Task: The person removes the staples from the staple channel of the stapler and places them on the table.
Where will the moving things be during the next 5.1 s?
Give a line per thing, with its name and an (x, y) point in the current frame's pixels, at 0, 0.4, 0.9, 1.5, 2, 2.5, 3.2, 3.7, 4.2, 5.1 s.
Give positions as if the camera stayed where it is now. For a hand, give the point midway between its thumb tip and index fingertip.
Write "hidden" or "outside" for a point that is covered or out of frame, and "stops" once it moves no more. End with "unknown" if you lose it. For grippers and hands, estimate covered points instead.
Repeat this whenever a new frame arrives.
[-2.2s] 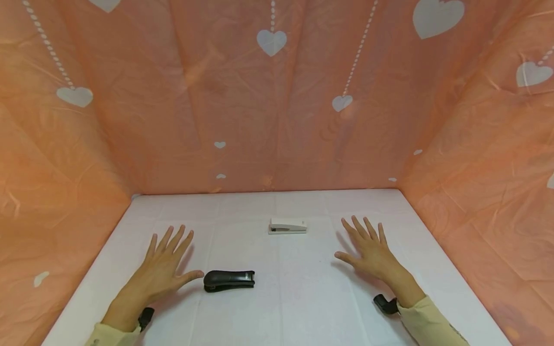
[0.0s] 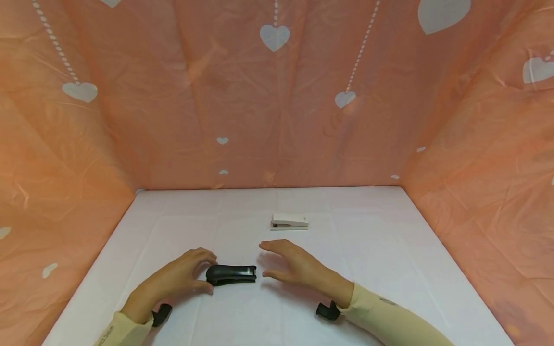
right hand: (259, 262) (241, 268) (223, 273) (217, 278) (215, 278) (217, 277) (217, 276) (220, 271) (234, 266) (254, 264)

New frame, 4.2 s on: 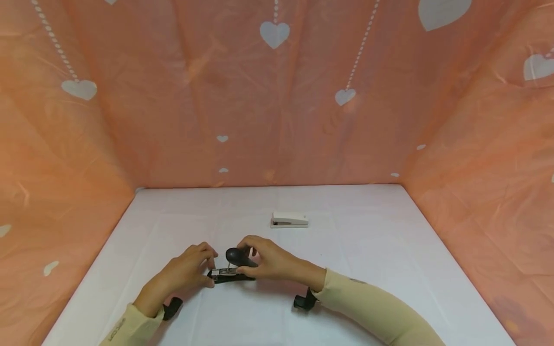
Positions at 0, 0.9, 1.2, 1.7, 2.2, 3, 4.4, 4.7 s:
black stapler: (234, 269) (239, 272) (242, 272) (243, 272) (245, 273) (243, 273) (236, 272) (236, 273)
right hand: (234, 264) (254, 262) (261, 261) (269, 264) (273, 267) (252, 264) (221, 277) (220, 278)

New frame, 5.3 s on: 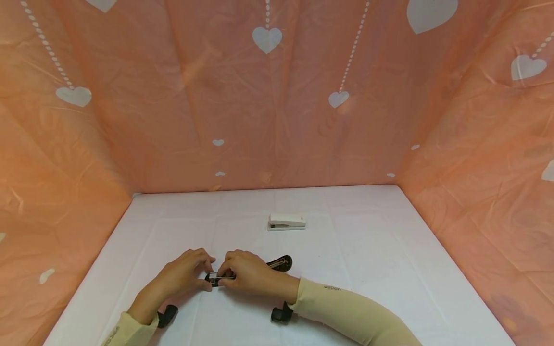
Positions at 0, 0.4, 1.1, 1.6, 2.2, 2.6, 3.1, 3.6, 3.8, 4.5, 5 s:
black stapler: (232, 276) (231, 277) (232, 277) (232, 277) (233, 276) (233, 276) (235, 277) (240, 276) stops
short silver staple strip: (214, 275) (213, 276) (213, 274) (213, 274) (215, 272) (222, 268) (238, 272) (255, 278) (262, 281) (288, 287) (292, 292)
right hand: (215, 282) (213, 279) (211, 275) (210, 275) (213, 272) (221, 269) (236, 273) (253, 279) (260, 283) (287, 288) (291, 290)

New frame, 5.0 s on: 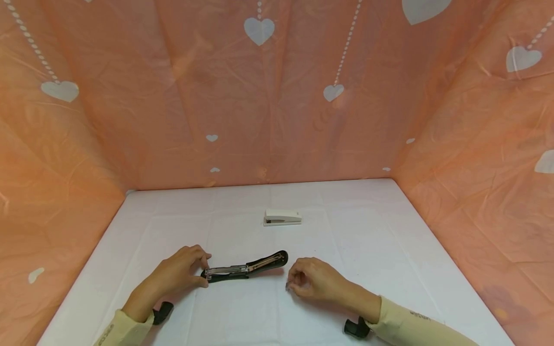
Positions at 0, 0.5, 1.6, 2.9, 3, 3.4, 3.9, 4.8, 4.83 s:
left hand: (206, 280) (205, 280) (221, 238) (259, 222) (260, 223) stops
right hand: (287, 286) (291, 291) (297, 240) (273, 212) (272, 213) (271, 216) stops

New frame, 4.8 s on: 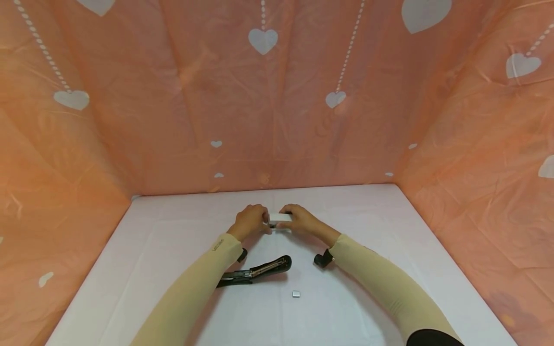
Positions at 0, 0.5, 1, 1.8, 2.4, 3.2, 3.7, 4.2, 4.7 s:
white stapler: (282, 221) (284, 219) (286, 220) (289, 221) (291, 221) (296, 222) stops
right hand: (275, 222) (276, 219) (279, 216) (293, 211) (299, 210) (310, 211) (315, 215) (315, 218) (310, 211)

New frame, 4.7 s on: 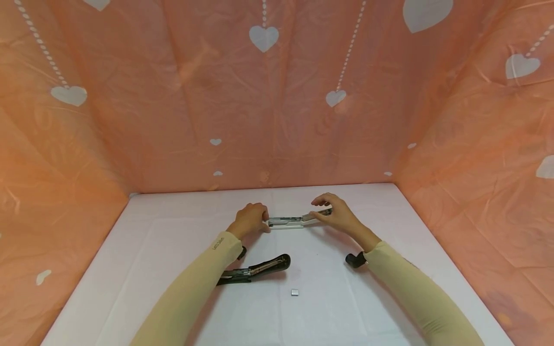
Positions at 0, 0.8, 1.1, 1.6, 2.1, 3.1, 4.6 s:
right hand: (309, 210) (286, 218) (282, 221) (279, 223) (278, 222) (277, 220) (280, 216)

